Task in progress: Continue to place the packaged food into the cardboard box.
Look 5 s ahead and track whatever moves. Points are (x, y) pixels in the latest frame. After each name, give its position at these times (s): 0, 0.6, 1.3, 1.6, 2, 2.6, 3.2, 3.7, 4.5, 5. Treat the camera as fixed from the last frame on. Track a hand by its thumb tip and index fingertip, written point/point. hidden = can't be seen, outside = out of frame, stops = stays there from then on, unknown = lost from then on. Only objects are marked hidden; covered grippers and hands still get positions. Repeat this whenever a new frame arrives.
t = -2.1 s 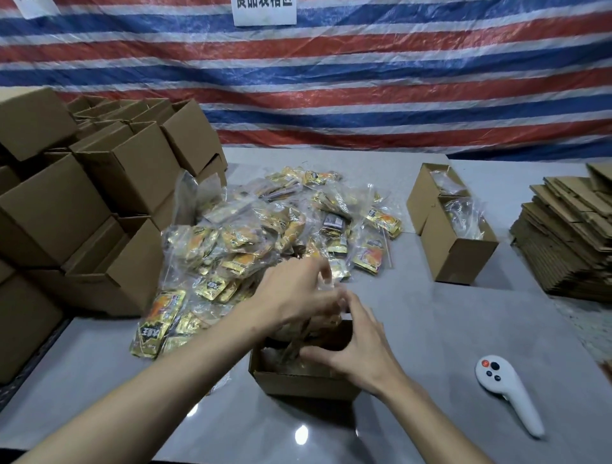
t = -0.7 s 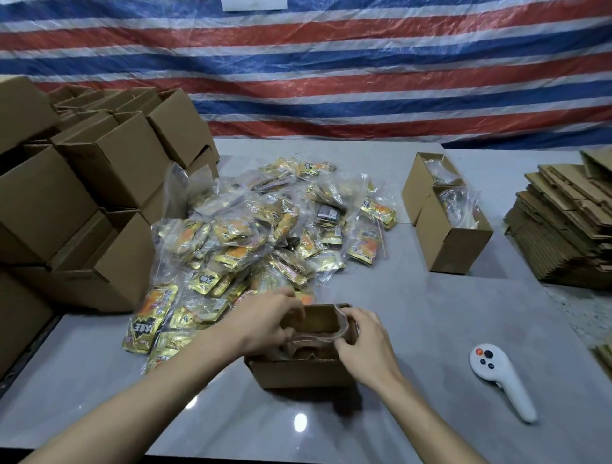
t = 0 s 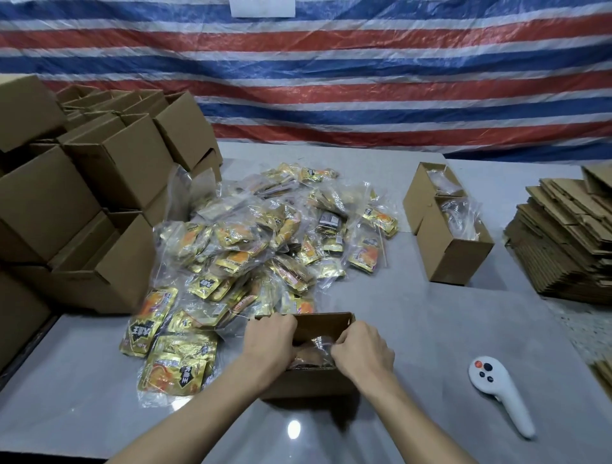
small open cardboard box: (306, 359) (321, 354) (417, 316) (421, 289) (421, 262) (420, 238) stops
small open cardboard box: (98, 264) (98, 264) (98, 264) (98, 264) (98, 264) (98, 264) (102, 243) (89, 263) (274, 292) (314, 342)
clear bag of gold snack packets: (312, 354) (323, 350) (423, 308) (426, 273) (423, 246) (416, 220) stops
left hand: (300, 336)/(288, 329) (278, 321)/(275, 327) (397, 284)/(389, 267) (391, 286)/(382, 268) (383, 277)/(381, 267) (368, 237)/(368, 230) (129, 254)/(118, 231) (87, 266)/(90, 272) (230, 310)/(230, 310) (241, 311)/(248, 309)
right hand: (339, 344)/(340, 340) (371, 357)/(357, 350) (438, 341)/(428, 332) (429, 299)/(433, 293) (423, 262)/(424, 262) (418, 232)/(424, 232) (319, 287)/(317, 287) (318, 305)/(315, 307) (353, 258)/(332, 274) (360, 351)/(350, 317)

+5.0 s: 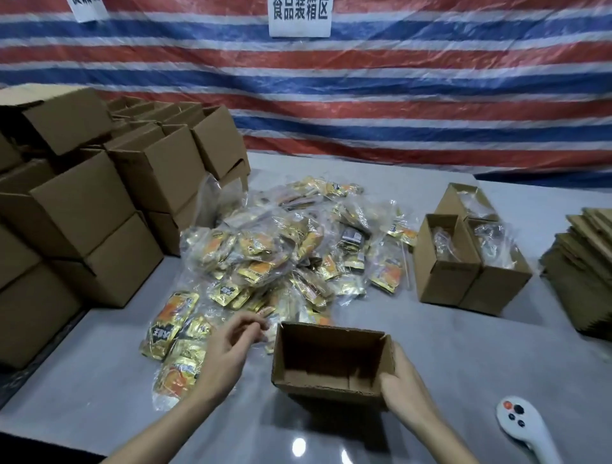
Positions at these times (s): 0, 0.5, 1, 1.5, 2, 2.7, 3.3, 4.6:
small open cardboard box: (332, 364) (347, 372) (338, 372) (332, 368) (331, 380) (334, 389) (331, 382) (328, 373)
clear bag of dark snack packets: hidden (240, 330) (256, 294) (288, 265) (329, 326) (339, 320) (329, 362) (337, 362)
left hand: (261, 325)/(268, 323) (250, 319)/(240, 327) (238, 282)/(242, 296) (248, 239)/(252, 260) (286, 285)/(304, 301) (301, 280)/(313, 294) (287, 341)/(289, 335) (318, 327)/(312, 337)
right hand: (380, 378)/(371, 340) (400, 388)/(391, 347) (387, 385)/(382, 344) (382, 383)/(375, 351) (383, 380)/(374, 349) (362, 351)/(381, 322) (344, 363)/(349, 356) (356, 355)/(356, 348)

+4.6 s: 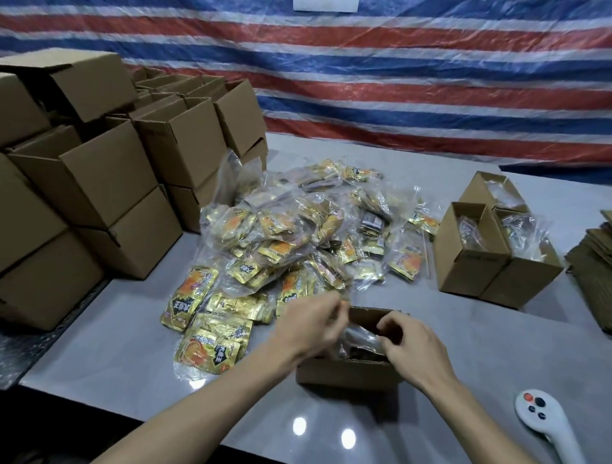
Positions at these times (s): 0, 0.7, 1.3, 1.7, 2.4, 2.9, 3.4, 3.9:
small open cardboard box: (351, 352) (350, 349) (351, 353) (350, 360) (350, 365) (350, 360) (352, 356) (351, 351)
clear bag of dark snack packets: (359, 342) (339, 342) (339, 342) (339, 342) hidden hidden hidden hidden
clear bag of gold snack packets: (260, 263) (260, 263) (255, 258) (308, 265) (367, 324) (366, 337) (368, 330) (364, 335)
left hand: (343, 306)/(337, 316) (247, 317)/(241, 292) (242, 208)/(245, 221) (317, 170)/(308, 178) (388, 261)/(391, 252) (376, 331)/(372, 317) (362, 323)/(353, 322) (374, 337)/(353, 344)
right hand: (379, 337)/(378, 330) (359, 387)/(364, 335) (362, 374)/(360, 337) (363, 384)/(373, 331) (362, 381)/(395, 308) (360, 382)/(397, 308) (360, 369)/(395, 303) (361, 371)/(365, 340)

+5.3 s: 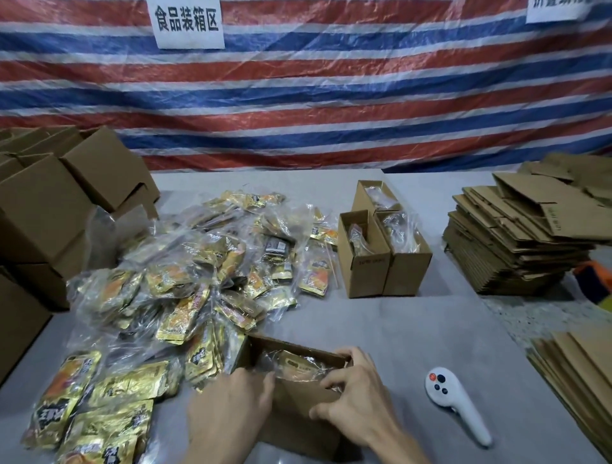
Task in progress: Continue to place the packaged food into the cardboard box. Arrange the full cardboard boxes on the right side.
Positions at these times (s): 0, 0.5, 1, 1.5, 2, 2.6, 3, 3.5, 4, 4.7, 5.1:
small open cardboard box: (363, 255) (363, 255) (363, 255) (363, 255) (363, 255) (363, 255) (363, 255) (363, 255) (384, 254) (378, 238) (375, 250)
small open cardboard box: (292, 397) (318, 375) (306, 320) (312, 189) (333, 163) (343, 184) (357, 197) stops
small open cardboard box: (406, 254) (406, 254) (406, 254) (406, 254) (406, 254) (410, 246) (413, 252) (414, 257) (421, 254) stops
small open cardboard box: (377, 200) (377, 200) (377, 200) (377, 200) (377, 200) (376, 198) (387, 199) (391, 200) (389, 197) (398, 198) (398, 198)
clear bag of gold snack packets: (360, 240) (360, 240) (360, 240) (360, 240) (360, 240) (360, 240) (360, 240) (360, 240) (383, 239) (381, 235) (380, 233)
clear bag of gold snack packets: (296, 368) (319, 354) (308, 308) (317, 177) (337, 147) (342, 173) (357, 187) (361, 195) stops
left hand: (277, 368)/(242, 397) (303, 350)/(297, 355) (292, 322)/(294, 304) (296, 186)/(304, 180) (326, 150)/(328, 148) (331, 175)/(330, 173) (346, 189)/(344, 184) (351, 189)/(345, 202) (361, 215)/(350, 222) (334, 202)/(339, 203) (236, 264)/(242, 262)
right hand: (301, 418)/(312, 396) (335, 381)/(342, 378) (332, 330)/(326, 318) (327, 194)/(333, 174) (345, 159)/(350, 148) (385, 201)/(388, 195) (399, 211)/(397, 207) (403, 210)/(405, 205) (404, 207)/(409, 203) (359, 209)/(358, 200) (276, 271)/(271, 265)

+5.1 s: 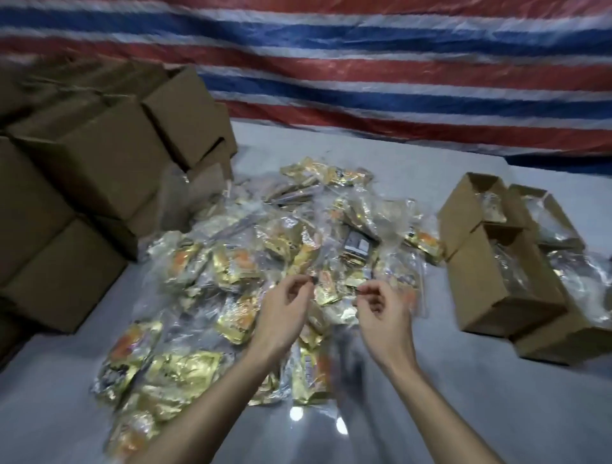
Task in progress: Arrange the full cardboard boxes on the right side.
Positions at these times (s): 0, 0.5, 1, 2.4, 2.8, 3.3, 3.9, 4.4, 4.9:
small open cardboard box: (27, 206) (27, 206) (18, 202) (324, 412) (319, 407) (317, 404) (313, 401) (308, 397) (298, 401)
clear bag of gold snack packets: (139, 430) (139, 430) (139, 430) (139, 430) (142, 431) (133, 439) (185, 457) (146, 436) outside
left hand: (312, 282)/(319, 279) (80, 323)/(78, 302) outside outside (191, 454)/(153, 407) (149, 449)/(155, 435) outside (132, 433)/(131, 421) outside
right hand: (359, 298)/(355, 292) (279, 356)/(274, 351) (312, 371)/(304, 368) (358, 452)/(346, 437) (355, 458)/(340, 441) (357, 461)/(341, 440) outside/(341, 450) outside/(345, 459) (350, 444)/(332, 454)

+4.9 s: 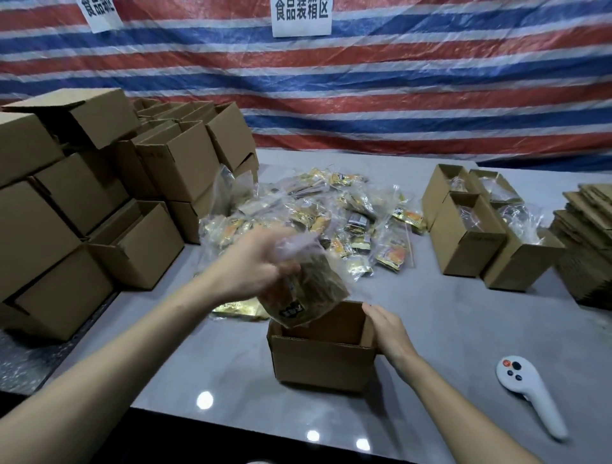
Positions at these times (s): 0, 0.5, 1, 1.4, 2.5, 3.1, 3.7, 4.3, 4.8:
small open cardboard box: (323, 348) (327, 348) (322, 341) (325, 343) (321, 333) (321, 338) (320, 343) (320, 349) (320, 349)
clear bag of gold snack packets: (301, 285) (351, 332) (350, 334) (343, 342) (327, 345) stops
clear bag of gold snack packets: (239, 308) (239, 308) (239, 308) (239, 308) (230, 313) (237, 301) (239, 253) (302, 291) (328, 295)
left hand: (301, 262)/(312, 254) (332, 319)/(341, 319) (344, 325)/(347, 337) (344, 322)/(342, 318) (259, 328)/(262, 308) (242, 301)/(253, 301) (203, 246)/(229, 228) (269, 265)/(291, 268) (273, 307)/(270, 303)
right hand: (362, 303)/(352, 313) (371, 312)/(355, 318) (374, 308)/(357, 315) (359, 327)/(358, 325) (366, 332)/(358, 320) (364, 331)/(358, 322) (363, 331)/(356, 320) (361, 296)/(357, 282) (366, 273)/(375, 279)

